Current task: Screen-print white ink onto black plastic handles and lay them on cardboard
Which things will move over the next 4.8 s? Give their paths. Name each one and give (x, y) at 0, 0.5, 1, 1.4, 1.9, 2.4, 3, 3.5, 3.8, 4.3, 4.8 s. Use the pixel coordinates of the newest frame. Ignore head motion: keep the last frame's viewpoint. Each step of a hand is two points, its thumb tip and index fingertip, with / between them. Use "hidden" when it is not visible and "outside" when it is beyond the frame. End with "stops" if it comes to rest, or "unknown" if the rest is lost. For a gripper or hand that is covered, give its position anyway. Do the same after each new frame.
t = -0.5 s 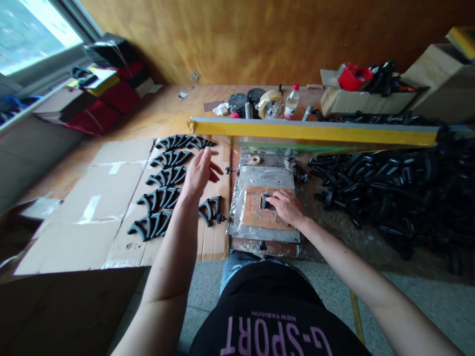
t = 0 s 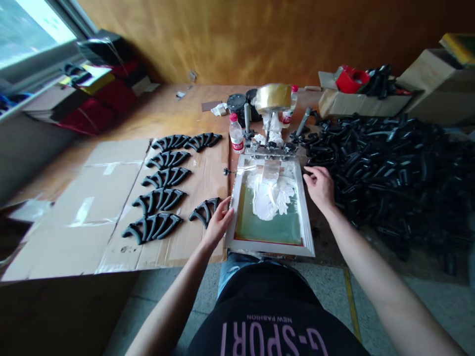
screen-printing frame: (270, 203) (268, 201) (269, 202) (290, 140) (295, 141) (295, 141) (284, 178) (268, 203) (268, 203) (270, 204) (297, 149)
ink-covered squeegee: (272, 172) (274, 213) (269, 185) hidden hidden hidden (272, 150) (265, 183) (272, 208) (267, 171) hidden
black plastic handle: hidden hidden hidden (272, 203) (235, 216) hidden hidden (192, 224) stops
black plastic handle: hidden hidden hidden hidden hidden (330, 190) (269, 203) hidden hidden hidden (271, 202)
left hand: (235, 208)/(232, 200) (238, 212)/(233, 203) (237, 209)/(231, 199) (208, 139)/(226, 141) (236, 214)/(242, 219) unknown
right hand: (305, 175)/(303, 168) (278, 213)/(272, 216) (265, 192)/(259, 182) (293, 185)/(295, 189) (272, 210)/(273, 211) (328, 196)/(333, 190) (279, 205)/(271, 200) (266, 187)/(265, 183) (275, 211)/(270, 213) (268, 175)/(265, 160) (279, 199)/(283, 201)

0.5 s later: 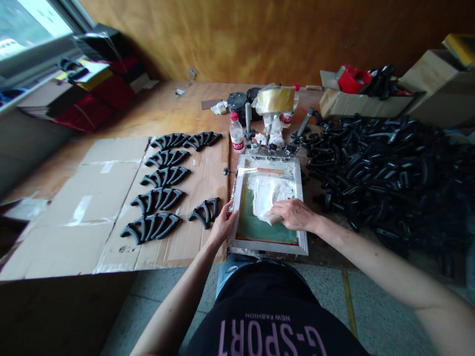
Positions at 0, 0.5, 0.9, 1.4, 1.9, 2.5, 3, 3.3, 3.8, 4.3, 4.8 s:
screen-printing frame: (269, 203) (271, 204) (295, 143) (300, 144) (300, 144) (286, 180) (269, 204) (269, 203) (271, 205) (299, 150) (290, 147)
ink-covered squeegee: (275, 215) (270, 186) hidden hidden hidden (275, 151) (267, 185) (274, 211) (269, 173) hidden hidden
black plastic handle: hidden hidden (273, 204) (235, 217) hidden hidden (192, 224) stops
black plastic handle: hidden hidden hidden hidden (331, 191) (270, 204) hidden hidden hidden (271, 203) (209, 225)
left hand: (238, 212)/(233, 203) (237, 210)/(231, 200) (209, 140)/(227, 142) (236, 215)/(243, 220) unknown
right hand: (278, 214)/(273, 218) (266, 193)/(260, 183) (294, 186)/(296, 190) (273, 212)/(273, 213) (329, 197)/(334, 192) (279, 206)/(272, 200) (267, 188)/(266, 183) (275, 212)/(271, 215) (270, 176)/(266, 161) (279, 200)/(284, 202) (220, 226)/(222, 226)

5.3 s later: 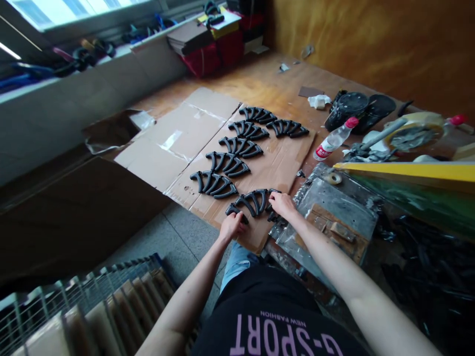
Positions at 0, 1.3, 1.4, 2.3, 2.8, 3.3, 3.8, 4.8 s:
screen-printing frame: (416, 193) (416, 193) (416, 193) (416, 193) (416, 193) (416, 193) (416, 193) (340, 237)
black plastic handle: (273, 196) (271, 188) (271, 188) (297, 145) (302, 138) hidden hidden (333, 160)
black plastic handle: (262, 199) (264, 192) (264, 192) (290, 146) (294, 138) hidden hidden (323, 157)
black plastic handle: (254, 202) (256, 196) (256, 195) (281, 142) (290, 129) hidden hidden (316, 155)
black plastic handle: (246, 205) (247, 201) (248, 200) (273, 142) (283, 128) hidden hidden (307, 153)
black plastic handle: (236, 211) (238, 205) (239, 204) (264, 137) (280, 120) hidden hidden (296, 151)
left hand: (242, 211)/(243, 220) (243, 208)/(247, 216) (243, 208)/(248, 216) (261, 187)/(262, 187) (265, 198)/(267, 196) (266, 197)/(262, 192) (273, 200)/(267, 193) (316, 224)/(308, 209)
right hand: (271, 198)/(271, 200) (252, 213)/(254, 198) (251, 214)/(253, 200) (271, 158)/(278, 153) (276, 152)/(280, 144) (414, 288)/(414, 278) (421, 296)/(425, 285) (402, 232)/(419, 219)

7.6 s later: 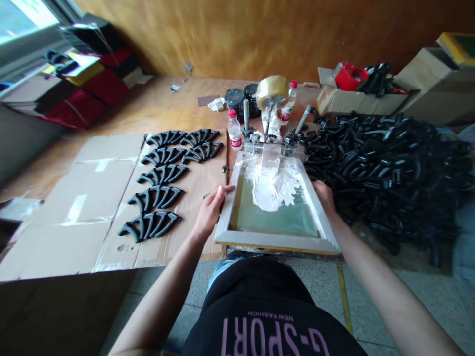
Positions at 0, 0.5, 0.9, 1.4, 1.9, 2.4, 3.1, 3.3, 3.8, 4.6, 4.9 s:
screen-printing frame: (272, 200) (269, 200) (290, 161) (276, 184) (266, 199) (267, 199) (295, 139) (295, 139) (295, 139) (269, 200) (267, 198)
ink-covered squeegee: (271, 158) (271, 158) (271, 158) (271, 158) (266, 202) (268, 194) hidden hidden hidden (268, 166) (267, 182)
black plastic handle: (268, 202) (264, 201) (260, 201) hidden hidden hidden (268, 199) (244, 210) (201, 204) stops
left hand: (224, 188)/(233, 185) (234, 200)/(233, 192) (219, 150)/(232, 151) unknown
right hand: (313, 180)/(306, 177) (297, 161)/(299, 150) (258, 214)/(257, 197) (305, 177)/(303, 170) (274, 202)/(268, 204) (266, 199)/(260, 193) (273, 201)/(274, 203) (258, 211)/(258, 215) (310, 199)/(304, 189) (302, 177)/(298, 170) (268, 188)/(266, 186)

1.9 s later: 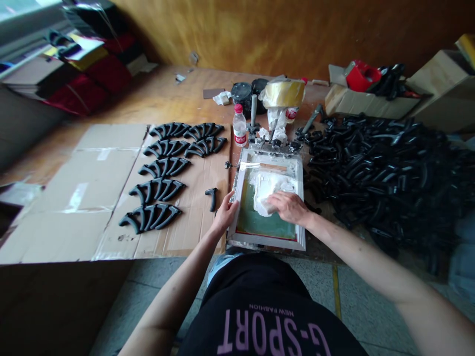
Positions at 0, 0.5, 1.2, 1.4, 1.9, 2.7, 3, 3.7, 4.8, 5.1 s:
screen-printing frame: (269, 198) (269, 198) (305, 140) (305, 140) (305, 140) (272, 199) (270, 197) (270, 200) (306, 148) (306, 148)
ink-covered squeegee: (270, 202) (273, 194) hidden hidden hidden (272, 165) (270, 181) (273, 169) (285, 123) (285, 123)
black plastic handle: hidden hidden (270, 199) (246, 208) (202, 199) stops
black plastic handle: hidden hidden hidden hidden (311, 184) hidden hidden hidden (249, 204) (193, 205)
left hand: (238, 202)/(233, 193) (238, 201)/(234, 192) (247, 181)/(256, 185) (253, 209)/(257, 216) (209, 201)/(206, 205) (234, 198)/(235, 193) (239, 205)/(235, 195) (236, 201)/(233, 191) (260, 202)/(269, 208) (202, 203)/(210, 215)
right hand: (276, 202)/(270, 203) (269, 198)/(263, 192) (275, 200)/(276, 202) (260, 210)/(260, 214) (312, 200)/(306, 190) (306, 178)/(303, 171) (271, 188)/(269, 185) (274, 178)/(270, 164) (264, 206)/(262, 209) (304, 187)/(302, 185)

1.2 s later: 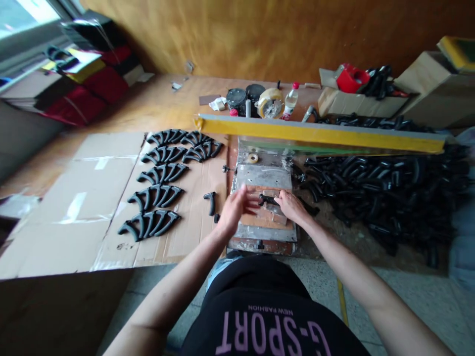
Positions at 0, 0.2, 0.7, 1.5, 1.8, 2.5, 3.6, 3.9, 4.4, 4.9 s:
screen-printing frame: (297, 138) (297, 138) (297, 138) (270, 200) (268, 198) (269, 201) (302, 148) (302, 148) (302, 148) (280, 191)
ink-covered squeegee: hidden hidden hidden (269, 167) (268, 183) (270, 170) (280, 125) stops
black plastic handle: (269, 200) (245, 210) (201, 203) stops
black plastic handle: hidden hidden (308, 184) hidden hidden hidden (248, 206) (192, 209) (198, 204) (194, 211)
black plastic handle: hidden hidden hidden hidden hidden hidden hidden (300, 180) (283, 189) hidden
left hand: (244, 182)/(254, 187) (252, 210)/(256, 217) (208, 205)/(205, 209) (232, 200)/(234, 195) (238, 207)/(233, 198) (235, 203)/(231, 193) (258, 203)/(268, 209) (201, 207)/(209, 219) (207, 197)/(207, 208) (219, 171)/(235, 175)
right hand: (273, 201)/(275, 203) (259, 211)/(259, 215) (310, 200)/(304, 190) (303, 178)/(299, 171) (269, 189)/(267, 186) (271, 179)/(267, 166) (262, 207)/(260, 210) (302, 187)/(300, 185) (292, 193)/(286, 187) (290, 193)/(284, 188)

